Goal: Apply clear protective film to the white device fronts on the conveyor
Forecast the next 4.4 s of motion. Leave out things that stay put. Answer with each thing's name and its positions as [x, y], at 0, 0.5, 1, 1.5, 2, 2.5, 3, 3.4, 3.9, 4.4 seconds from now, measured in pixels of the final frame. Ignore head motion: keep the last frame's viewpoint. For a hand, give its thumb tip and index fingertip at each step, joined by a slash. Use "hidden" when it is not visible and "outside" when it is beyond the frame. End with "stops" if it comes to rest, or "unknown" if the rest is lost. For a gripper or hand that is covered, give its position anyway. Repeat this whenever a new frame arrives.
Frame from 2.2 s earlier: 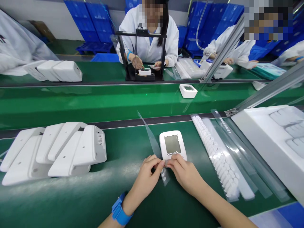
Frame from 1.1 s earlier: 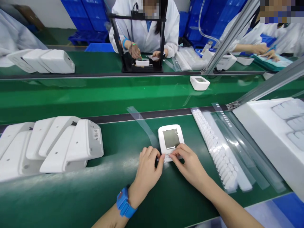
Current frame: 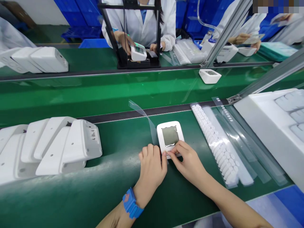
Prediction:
clear plastic film strip: [149, 122] [149, 121] [150, 120] [150, 120] [150, 120] [141, 129] [149, 128] [146, 130] [150, 127] [133, 130]
left hand: [161, 152]/[161, 158] [162, 152]/[160, 157] [162, 152]/[160, 157] [162, 152]/[160, 157] [162, 152]/[160, 157] [154, 150]/[154, 156] [164, 162]/[162, 152] [164, 162]/[162, 154] [158, 154]/[154, 150] [171, 151]/[160, 137]
right hand: [171, 151]/[173, 158] [174, 151]/[172, 154] [173, 152]/[169, 155] [173, 151]/[171, 154] [172, 151]/[171, 155] [169, 151]/[170, 153] [168, 158]/[164, 161] [166, 159]/[162, 164] [184, 149]/[185, 153] [181, 148]/[184, 151]

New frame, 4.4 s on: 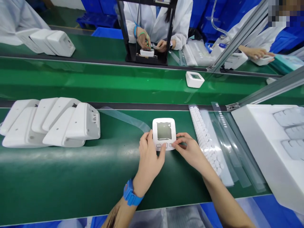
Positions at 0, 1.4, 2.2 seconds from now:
right hand: [172, 143]/[173, 147] [173, 142]/[176, 146] [176, 142]/[179, 137]

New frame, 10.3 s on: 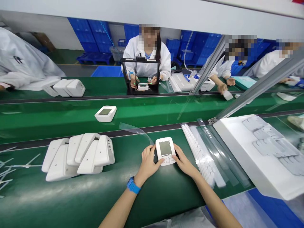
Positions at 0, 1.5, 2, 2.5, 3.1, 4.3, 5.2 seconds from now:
clear plastic film strip: [141, 132] hidden hidden [142, 136] [144, 166] [144, 166] [148, 148]
white device with screen: [166, 151] [166, 87] [163, 86] stops
white device with screen: [105, 113] [105, 113] [105, 113] [129, 129] [172, 160] stops
right hand: [173, 154]/[170, 144] [164, 80]/[166, 79] [157, 80]/[160, 78] unknown

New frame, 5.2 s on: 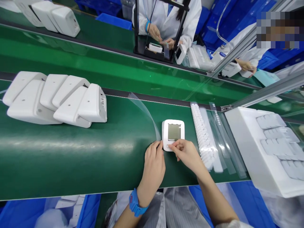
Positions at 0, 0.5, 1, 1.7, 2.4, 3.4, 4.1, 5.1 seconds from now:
clear plastic film strip: [149, 116] [149, 115] [149, 115] [150, 116] [140, 122] stops
left hand: [159, 155]/[165, 143] [161, 153]/[166, 144] [161, 153]/[166, 143] [160, 152]/[162, 143] [161, 154]/[158, 142] [159, 153]/[156, 143] stops
right hand: [168, 144]/[173, 150] [172, 143]/[173, 147] [172, 148]/[167, 148] [176, 142]/[177, 140] [167, 151]/[164, 152] [185, 146]/[184, 149] stops

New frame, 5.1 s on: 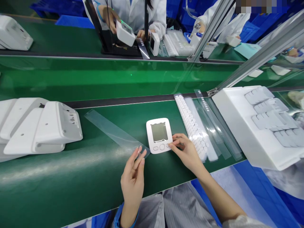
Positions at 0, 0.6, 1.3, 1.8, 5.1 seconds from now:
white device with screen: [159, 135] [159, 135] [160, 135] [160, 136] [194, 54]
right hand: [169, 143]/[171, 148] [169, 143]/[171, 147] [169, 145]/[173, 140] [170, 144]/[172, 139] [52, 76]/[60, 70]

